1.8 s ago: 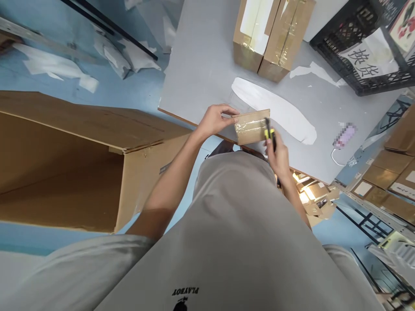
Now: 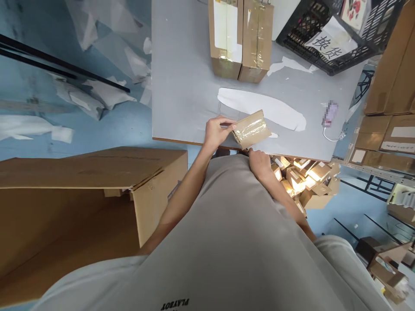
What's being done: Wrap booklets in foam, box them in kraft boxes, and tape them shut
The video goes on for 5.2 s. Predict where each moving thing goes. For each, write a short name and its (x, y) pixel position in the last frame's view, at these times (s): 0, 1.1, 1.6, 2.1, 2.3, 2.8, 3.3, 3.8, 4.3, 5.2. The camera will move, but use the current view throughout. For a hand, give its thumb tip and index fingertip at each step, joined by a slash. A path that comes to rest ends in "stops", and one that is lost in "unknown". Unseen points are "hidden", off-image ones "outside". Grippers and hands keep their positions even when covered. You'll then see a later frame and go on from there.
black and yellow utility knife: (247, 151) (276, 129) (273, 134) (270, 136) (269, 135) (267, 133) (267, 130) (273, 134) (279, 136) (283, 130)
left hand: (235, 126)/(237, 122) (265, 130)/(262, 118) (265, 131)/(266, 120) (262, 133)/(262, 121) (261, 133)/(261, 120) (261, 131)/(261, 120) (263, 132)/(263, 121) (262, 131)/(263, 121) (254, 134)/(252, 122) (239, 134)/(238, 128)
right hand: (254, 156)/(250, 155) (273, 133)/(270, 125) (274, 138)/(270, 127) (273, 141)/(268, 129) (272, 140)/(266, 129) (272, 139)/(266, 130) (270, 138)/(266, 126) (274, 142)/(270, 130) (280, 138)/(277, 137) (279, 129)/(277, 133)

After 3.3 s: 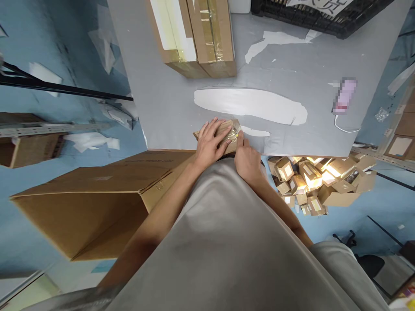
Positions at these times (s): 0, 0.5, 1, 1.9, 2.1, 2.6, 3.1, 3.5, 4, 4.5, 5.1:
small taped kraft box: (222, 138) (223, 139) (220, 140) (230, 136) (229, 138) (226, 137) (225, 137) (233, 136) (223, 140) (240, 134) (236, 135)
black and yellow utility knife: (237, 138) (246, 141) (254, 144) (260, 135) (235, 140) (218, 139) (253, 137) (284, 134) (260, 139) (264, 123) (230, 150)
left hand: (231, 142)/(233, 127) (230, 140)/(233, 127) (220, 145)/(220, 130) (211, 143)/(210, 136) (212, 143)/(212, 132) (213, 143)/(212, 131) (210, 141)/(211, 130) (210, 140)/(210, 129) (197, 135)/(199, 129) unknown
right hand: (239, 148)/(238, 132) (245, 153)/(243, 136) (251, 147)/(253, 144) (253, 135)/(256, 137) (232, 141)/(237, 137) (220, 142)/(221, 139) unknown

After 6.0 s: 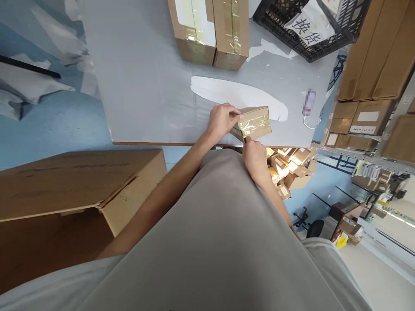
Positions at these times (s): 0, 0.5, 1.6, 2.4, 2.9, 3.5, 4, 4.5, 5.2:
small taped kraft box: (252, 124) (255, 126) (261, 120) (262, 120) (262, 121) (261, 121) (262, 121) (252, 120) (235, 110)
black and yellow utility knife: (244, 139) (244, 140) (265, 128) (265, 135) (265, 128) (268, 134) (274, 124) (272, 129) (272, 129)
left hand: (240, 118)/(242, 117) (239, 120)/(242, 119) (264, 131)/(267, 119) (263, 132)/(263, 118) (263, 133)/(264, 119) (261, 130)/(263, 118) (247, 122)/(235, 101) (215, 119)/(217, 122) (218, 116)/(205, 98)
right hand: (248, 143)/(246, 142) (249, 149)/(246, 147) (272, 128)/(266, 127) (274, 137)/(270, 134) (274, 130)/(269, 125) (277, 139)/(272, 139) (276, 126)/(278, 121) (262, 121)/(270, 108) (255, 114)/(249, 114)

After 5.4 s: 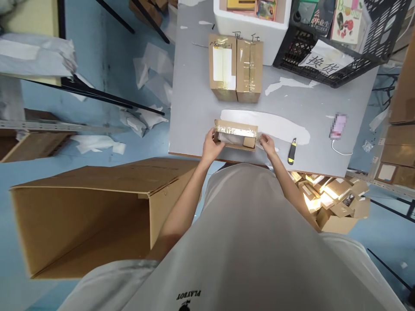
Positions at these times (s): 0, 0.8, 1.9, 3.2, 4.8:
small taped kraft box: (236, 136) (228, 134) (225, 138) (228, 152) (228, 152)
white foam wrap sheet: (231, 138) (231, 138) (232, 136) (252, 139) (252, 161)
left hand: (225, 141)/(215, 125) (223, 145)/(223, 138) (235, 138)/(240, 134) (234, 127)/(232, 124) (242, 140)/(234, 137)
right hand: (257, 135)/(258, 135) (252, 111)/(257, 106) (256, 143)/(260, 134) (254, 132)/(254, 131) (250, 156)/(249, 152)

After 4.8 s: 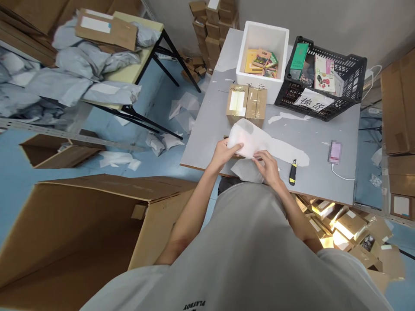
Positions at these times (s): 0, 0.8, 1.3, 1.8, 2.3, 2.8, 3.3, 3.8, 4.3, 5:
white foam wrap sheet: (250, 147) (264, 153) (263, 148) (259, 154) (256, 151) (261, 154) (262, 157) (263, 152) (265, 159) (243, 148)
orange illustrated booklet: hidden (237, 148) (255, 145) (246, 151) (249, 143) (241, 151) (256, 148) (238, 149) (249, 152) (268, 143)
left hand: (245, 144)/(239, 144) (237, 131)/(238, 137) (252, 136)/(245, 136) (244, 147)/(245, 145) (259, 151)/(253, 143) (239, 148)/(240, 145) (253, 149)/(247, 141) (239, 146)/(238, 145) (246, 147)/(247, 148) (233, 135)/(231, 131)
right hand: (251, 159)/(250, 157) (303, 143)/(304, 146) (257, 150)/(257, 146) (255, 152)/(260, 143) (255, 154)/(250, 150) (281, 148)/(280, 148) (259, 153)/(254, 153) (280, 145)/(273, 150) (258, 154)/(257, 156) (277, 148)/(275, 149)

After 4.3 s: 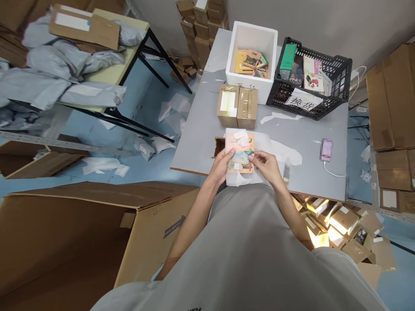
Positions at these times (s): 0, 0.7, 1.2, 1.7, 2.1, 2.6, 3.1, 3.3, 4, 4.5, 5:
white foam wrap sheet: (257, 159) (234, 149) stops
orange illustrated booklet: (240, 153) (259, 143) (256, 142) (265, 142) (255, 148) (251, 143) (261, 144) (258, 149) (261, 148) (260, 148) (256, 143)
left hand: (236, 148)/(238, 148) (222, 136)/(221, 132) (249, 151)/(249, 151) (262, 163)/(261, 150) (245, 151)/(245, 148) (243, 148)/(241, 144) (255, 153)/(251, 143) (248, 150)/(247, 148) (248, 154)/(251, 148) (243, 150)/(244, 146) (259, 157)/(259, 152)
right hand: (248, 155)/(248, 157) (268, 148)/(266, 149) (270, 147)/(269, 145) (264, 153)/(262, 143) (268, 152)/(268, 142) (270, 150)/(267, 150) (269, 147)/(263, 144) (268, 149)/(262, 143) (266, 150)/(260, 150) (267, 149)/(260, 146) (256, 152)/(252, 149)

